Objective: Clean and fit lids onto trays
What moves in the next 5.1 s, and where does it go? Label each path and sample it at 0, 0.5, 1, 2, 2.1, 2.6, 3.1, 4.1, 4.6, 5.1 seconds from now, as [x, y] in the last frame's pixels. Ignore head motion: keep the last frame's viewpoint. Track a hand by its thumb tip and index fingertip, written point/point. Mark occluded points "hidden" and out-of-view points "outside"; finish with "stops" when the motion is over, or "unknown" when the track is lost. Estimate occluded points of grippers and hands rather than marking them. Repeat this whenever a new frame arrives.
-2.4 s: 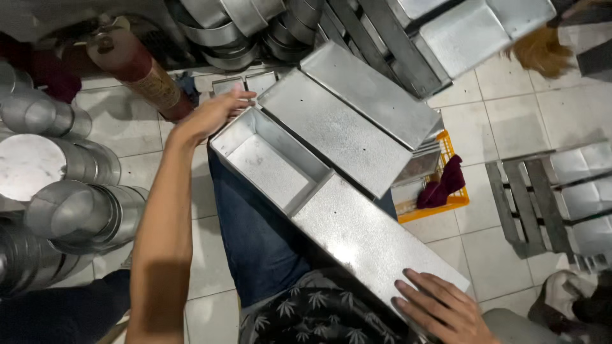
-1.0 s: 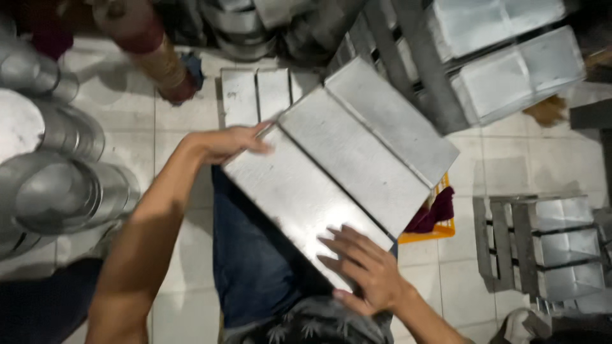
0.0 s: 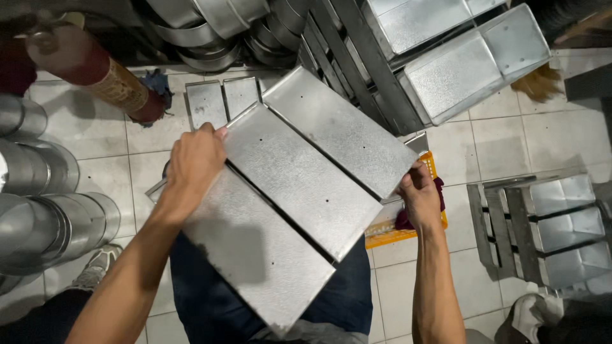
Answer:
triple metal loaf tray: [301, 182] [275, 194] [197, 91] [219, 78] [220, 81] [226, 90] [229, 92] [244, 88] stops
flat metal lid: [251, 244] [194, 261] [96, 109] [175, 86] [179, 88] [188, 96] [191, 97] [201, 94] stops
triple metal loaf tray: [435, 21] [435, 21] [435, 21] [435, 21] [435, 21] [435, 21] [435, 21] [435, 21] [435, 21] outside
left hand: [229, 133]/[218, 148] [209, 105]/[197, 117] unknown
right hand: [406, 177]/[405, 170] [422, 205]/[393, 194] [351, 146]/[354, 158] [307, 118]/[307, 129] [305, 129]/[307, 137] [297, 135]/[299, 143] [300, 126]/[305, 146] [312, 193]/[311, 184] [445, 163]/[426, 166] [462, 102]/[474, 93]

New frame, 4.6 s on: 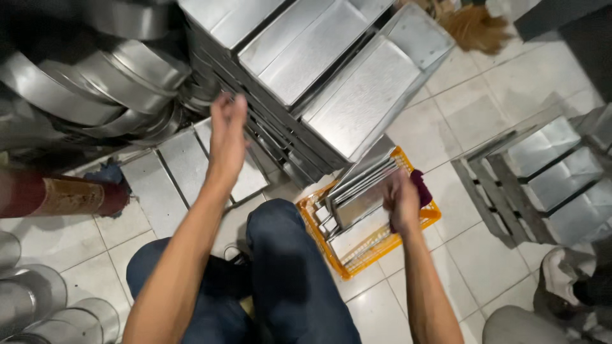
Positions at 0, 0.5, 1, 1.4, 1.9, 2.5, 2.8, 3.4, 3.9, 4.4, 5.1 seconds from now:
triple metal loaf tray: [311, 48] [321, 34] [317, 80] [186, 282] [195, 271] [196, 263] [189, 258] [192, 254] [190, 264] [185, 280] [185, 280]
stained flat metal lid: [368, 199] [368, 199] [368, 199] [368, 199] [368, 199] [376, 200] [373, 200] [376, 204] [419, 218] [422, 278] [347, 307]
left hand: [245, 100]/[224, 99] [279, 76]/[248, 81] [260, 270]/[231, 244] outside [269, 343]/outside [267, 343]/[269, 337] [273, 329]/[262, 326] [280, 324]/[263, 322] [262, 311]/[252, 305] [324, 339]/[311, 301] [273, 273]/[280, 272]
right hand: [402, 173]/[386, 181] [383, 124]/[398, 104] [429, 162]/[430, 134] [320, 237]/[309, 198] [349, 212]/[332, 208] [345, 209]/[343, 210] [341, 199]/[363, 211] [363, 210]/[366, 213] [414, 290]/[415, 261] [352, 334]/[357, 317] outside/[332, 284]

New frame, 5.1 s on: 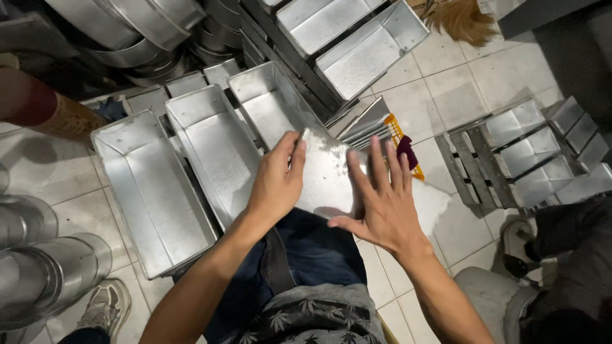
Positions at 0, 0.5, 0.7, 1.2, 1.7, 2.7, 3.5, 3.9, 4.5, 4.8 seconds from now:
triple metal loaf tray: [218, 153] [218, 153] [218, 153] [218, 153] [227, 153] [231, 153] [227, 150] [225, 153] [220, 155] [226, 156]
stained flat metal lid: [359, 186] [362, 191] [366, 185] [379, 179] [369, 227] [359, 218] [348, 197] [341, 191] [335, 192] [318, 168]
left hand: [303, 143]/[307, 149] [325, 148]/[320, 139] [362, 157]/[319, 125] [344, 130]/[328, 92] [279, 219]/[267, 219] [285, 214]/[277, 216] [286, 212]/[278, 214] [311, 231]/[276, 211] [336, 240]/[288, 206] [334, 249]/[291, 206]
right hand: [329, 226]/[352, 155] [363, 251]/[380, 183] [364, 242]/[394, 181] [374, 242]/[417, 179] [372, 281]/[373, 225] [354, 272]/[357, 213] [342, 249]/[344, 192] [332, 237]/[336, 181] [364, 269]/[346, 234] [344, 227]/[325, 206]

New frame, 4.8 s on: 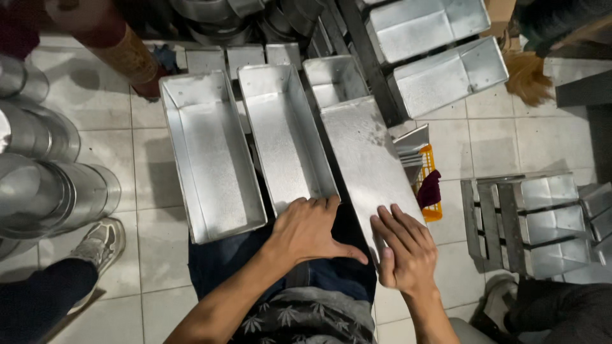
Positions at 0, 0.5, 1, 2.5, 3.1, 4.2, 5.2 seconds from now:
triple metal loaf tray: [289, 137] [287, 136] [284, 138] [274, 136] [300, 128] [281, 128] [296, 130]
stained flat metal lid: [373, 177] [350, 123] [355, 111] stops
flat metal lid: hidden hidden hidden [395, 178] [454, 200] [367, 226] [373, 258]
left hand: [367, 262]/[329, 205] [367, 250]/[333, 204] [359, 210]/[330, 209] [338, 216]/[308, 219] [356, 189]/[338, 195] [318, 176]/[326, 159] [278, 230]/[260, 236]
right hand: [388, 243]/[372, 216] [352, 177]/[351, 163] [447, 173]/[411, 159] [367, 169]/[372, 179] [423, 222]/[429, 222] [379, 306]/[399, 221] [365, 323]/[381, 255]

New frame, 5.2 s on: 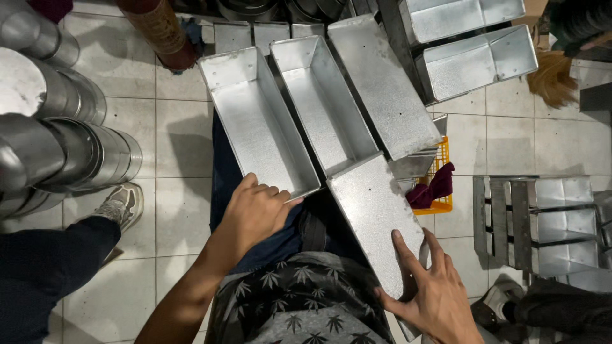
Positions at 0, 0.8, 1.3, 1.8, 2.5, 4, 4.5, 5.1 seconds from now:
flat metal lid: [387, 234] [361, 186] [341, 154] [340, 143] [315, 109] [318, 124] [330, 90] [330, 90]
left hand: [298, 200]/[280, 205] [348, 244]/[315, 192] [346, 242]/[316, 196] [349, 246]/[316, 195] [343, 200]/[311, 197] [342, 194]/[312, 201] [336, 194]/[297, 194] [369, 182]/[360, 155]
right hand: [376, 293]/[395, 231] [347, 241]/[367, 180] [330, 197]/[353, 147] [337, 219]/[335, 181] [355, 138]/[338, 122] [264, 66]/[326, 28] [371, 78]/[374, 71] [404, 168]/[400, 169]

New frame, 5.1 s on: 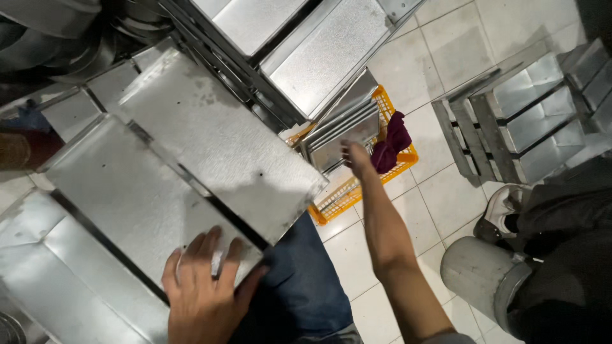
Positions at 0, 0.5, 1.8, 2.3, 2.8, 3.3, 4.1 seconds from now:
flat metal lid: [349, 141] [349, 140] [286, 233] [233, 279] [236, 268] [255, 234] [259, 239]
left hand: [265, 264]/[237, 241] [260, 258]/[234, 239] outside outside/[169, 311] [216, 340]/[169, 311] outside/[141, 334] [137, 319]/[117, 305]
right hand: [345, 142]/[342, 144] [319, 145]/[322, 147] [278, 300]/[277, 267] outside/[253, 306] outside/[203, 238] [314, 272]/[279, 173] [323, 282]/[273, 210]

